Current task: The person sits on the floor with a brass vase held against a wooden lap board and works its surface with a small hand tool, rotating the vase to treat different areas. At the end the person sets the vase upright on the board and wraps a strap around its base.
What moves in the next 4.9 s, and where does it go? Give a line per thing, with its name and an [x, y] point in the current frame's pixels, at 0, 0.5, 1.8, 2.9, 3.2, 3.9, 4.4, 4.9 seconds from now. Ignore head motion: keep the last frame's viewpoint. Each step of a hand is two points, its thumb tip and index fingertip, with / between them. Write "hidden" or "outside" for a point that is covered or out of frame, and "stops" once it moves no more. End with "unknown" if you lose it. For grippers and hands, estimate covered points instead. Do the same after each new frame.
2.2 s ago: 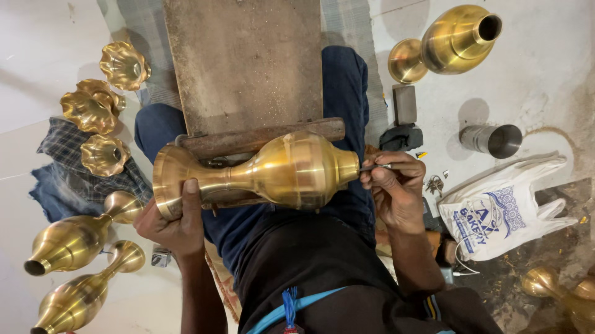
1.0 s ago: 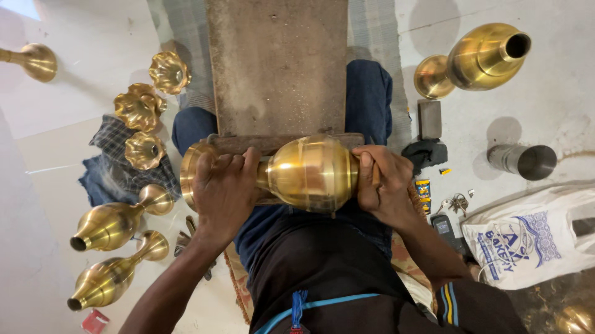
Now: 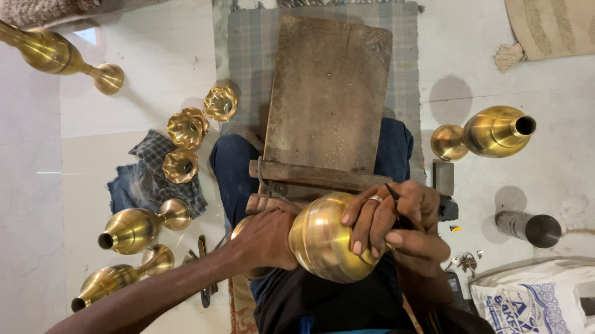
brass vase: [318, 238] [312, 240] [323, 204] [321, 205] [321, 206] [323, 203] stops
small metal engraving tool: [393, 193] hidden [411, 228] stops
left hand: [295, 260]/[294, 239] [288, 245]/[293, 223] [342, 246]/[322, 190] [338, 251]/[326, 188] [340, 251]/[327, 188] [341, 254]/[326, 178] [345, 237]/[323, 168] [351, 240]/[322, 175]
right hand: [396, 235]/[419, 223] [417, 249]/[428, 248] [402, 232]/[401, 222] [399, 226]/[403, 221] [397, 226]/[404, 224] [396, 227]/[403, 227] [395, 228]/[403, 229] [400, 227]/[408, 226]

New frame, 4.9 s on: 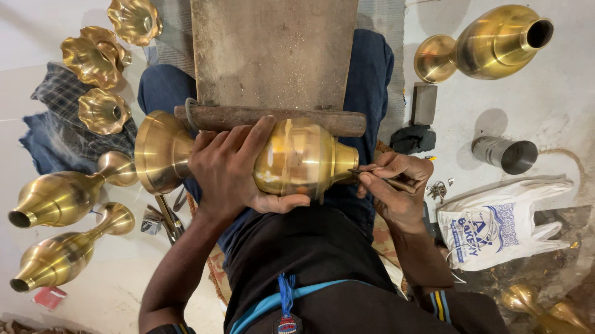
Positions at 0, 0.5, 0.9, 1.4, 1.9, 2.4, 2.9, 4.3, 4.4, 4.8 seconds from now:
left hand: [308, 203]/[269, 121] [299, 173]/[272, 125] [305, 190]/[266, 119] [308, 195]/[268, 116] [299, 154]/[270, 139] [300, 194]/[264, 118] [293, 166]/[264, 115] [286, 126]/[243, 160] [282, 127]/[239, 162] [267, 175]/[248, 118]

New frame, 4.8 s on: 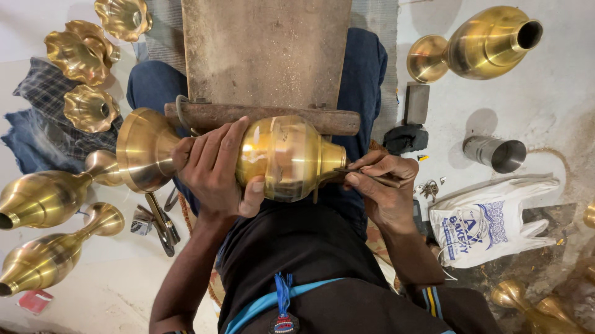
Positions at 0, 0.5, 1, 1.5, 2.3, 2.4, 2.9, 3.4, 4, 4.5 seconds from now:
left hand: [260, 175]/[241, 117] [255, 180]/[242, 119] [259, 171]/[242, 119] [277, 191]/[248, 117] [284, 179]/[249, 113] [280, 201]/[245, 119] [278, 140]/[244, 150] [282, 174]/[247, 119] [279, 195]/[248, 120] [275, 151]/[251, 116]

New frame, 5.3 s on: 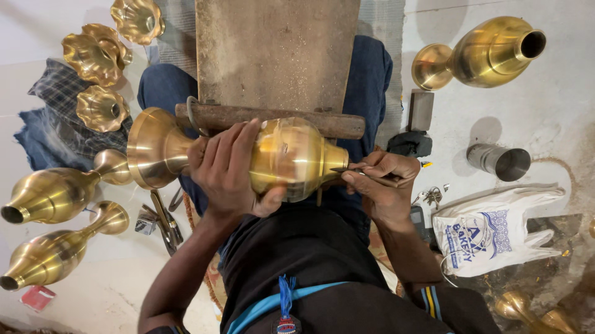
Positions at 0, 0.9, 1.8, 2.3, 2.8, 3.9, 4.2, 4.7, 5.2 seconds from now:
small metal engraving tool: [364, 175] [365, 177] [363, 180] [364, 175] [365, 168] [353, 177] [353, 180] [351, 183] [347, 183]
left hand: [289, 184]/[252, 115] [281, 191]/[251, 122] [285, 167]/[256, 117] [270, 144]/[249, 124] [264, 168]/[248, 118] [263, 170]/[249, 117] [263, 171]/[249, 118] [270, 187]/[247, 122] [267, 181]/[243, 124]
right hand: [353, 175]/[367, 177] [353, 178]/[370, 180] [347, 179]/[367, 185] [353, 177]/[367, 176] [347, 166]/[354, 161] [340, 185]/[352, 179] [342, 185]/[357, 185] [341, 185]/[355, 185] [334, 187]/[353, 189]

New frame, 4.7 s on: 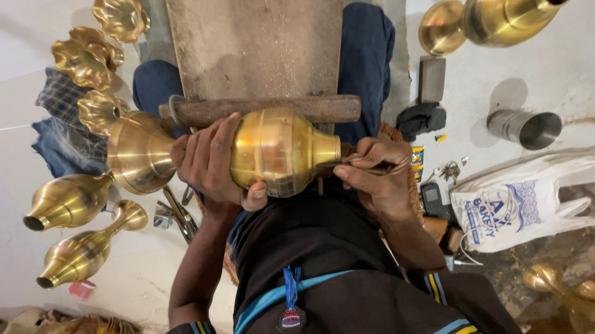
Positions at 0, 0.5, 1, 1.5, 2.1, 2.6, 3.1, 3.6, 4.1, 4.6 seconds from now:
left hand: [259, 183]/[232, 114] [256, 176]/[230, 117] [249, 151]/[233, 113] [255, 165]/[236, 117] [265, 166]/[232, 118] [271, 190]/[236, 112] [261, 137]/[243, 123] [266, 155]/[233, 117] [272, 186]/[228, 116] [254, 151]/[232, 109]

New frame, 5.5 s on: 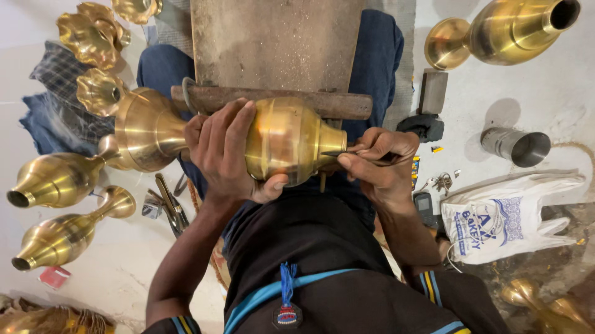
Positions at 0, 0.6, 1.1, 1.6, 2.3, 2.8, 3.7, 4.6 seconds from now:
brass vase: [258, 139] [259, 139] [261, 139] [259, 139] [279, 141] stops
small metal engraving tool: [357, 158] [358, 156] [358, 162] [355, 161] [395, 145] [381, 144] [382, 169] [381, 177]
left hand: [289, 181]/[251, 102] [276, 151]/[247, 101] [284, 121]/[250, 118] [281, 150]/[249, 99] [305, 131]/[280, 99] [276, 159]/[257, 105] [270, 163]/[252, 115] [274, 158]/[250, 109]
right hand: [349, 159]/[365, 160] [349, 158]/[366, 160] [346, 166]/[366, 171] [343, 164]/[365, 169] [378, 147]/[387, 139] [359, 147]/[361, 140] [346, 152]/[367, 165] [351, 161]/[363, 170]

